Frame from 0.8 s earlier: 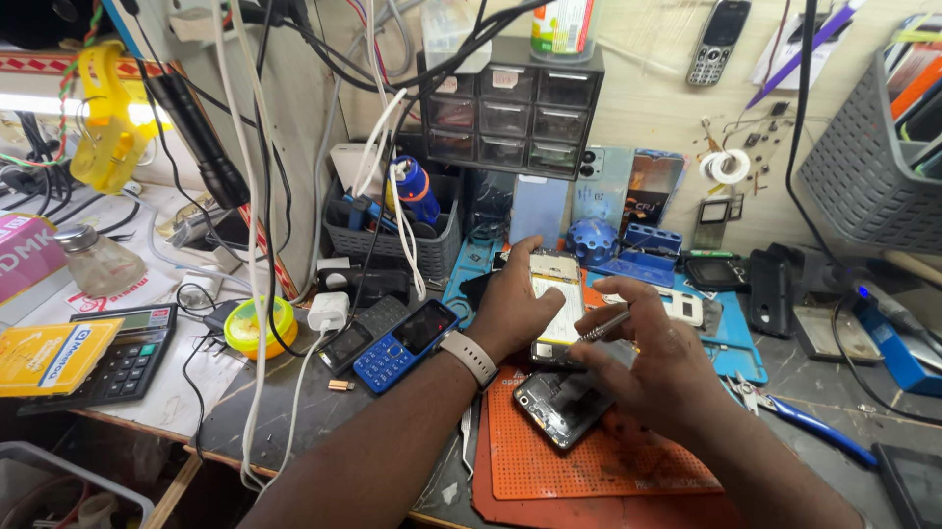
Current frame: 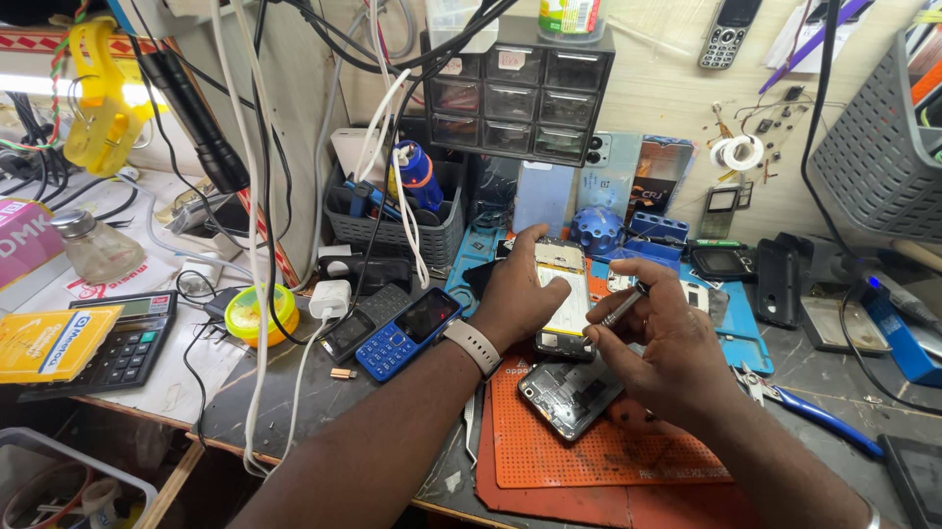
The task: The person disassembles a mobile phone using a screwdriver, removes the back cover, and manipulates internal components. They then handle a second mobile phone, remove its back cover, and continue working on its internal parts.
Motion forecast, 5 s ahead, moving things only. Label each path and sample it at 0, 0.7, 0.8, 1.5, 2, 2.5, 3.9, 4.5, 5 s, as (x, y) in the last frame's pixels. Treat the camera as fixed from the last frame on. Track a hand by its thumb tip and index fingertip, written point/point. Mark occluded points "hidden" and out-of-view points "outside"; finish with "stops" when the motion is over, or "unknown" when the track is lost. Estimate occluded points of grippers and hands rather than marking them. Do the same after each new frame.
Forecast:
right hand: (598, 336)/(621, 268) (598, 331)/(620, 279) (599, 330)/(620, 280) (595, 342)/(611, 299) (593, 346)/(616, 302) (600, 333)/(622, 298) (601, 332)/(621, 296) (591, 345)/(615, 297) (604, 340)/(614, 294)

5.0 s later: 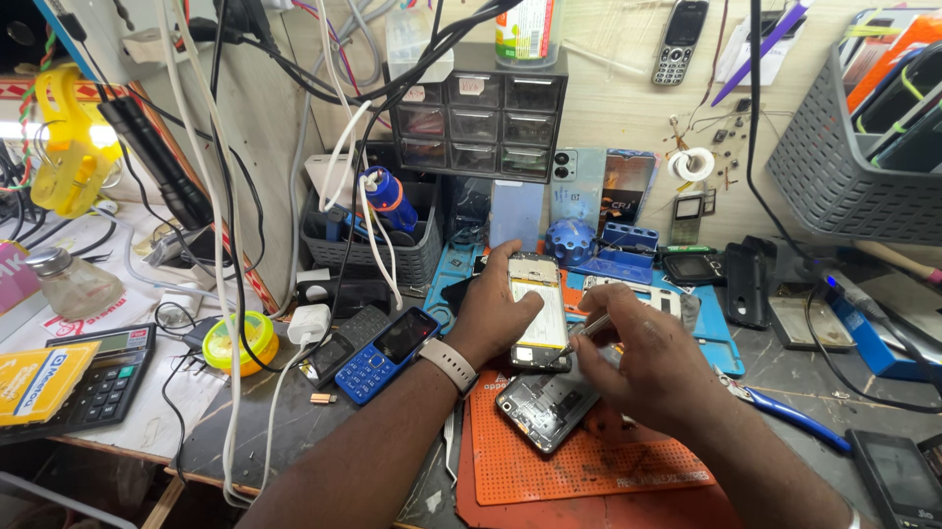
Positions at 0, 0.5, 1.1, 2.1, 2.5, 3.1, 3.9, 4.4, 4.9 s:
right hand: (578, 347)/(585, 302) (569, 353)/(590, 302) (581, 349)/(594, 265) (568, 338)/(586, 297) (578, 338)/(603, 270) (571, 347)/(592, 285) (584, 334)/(601, 287) (588, 334)/(603, 289) (591, 348)/(598, 327)

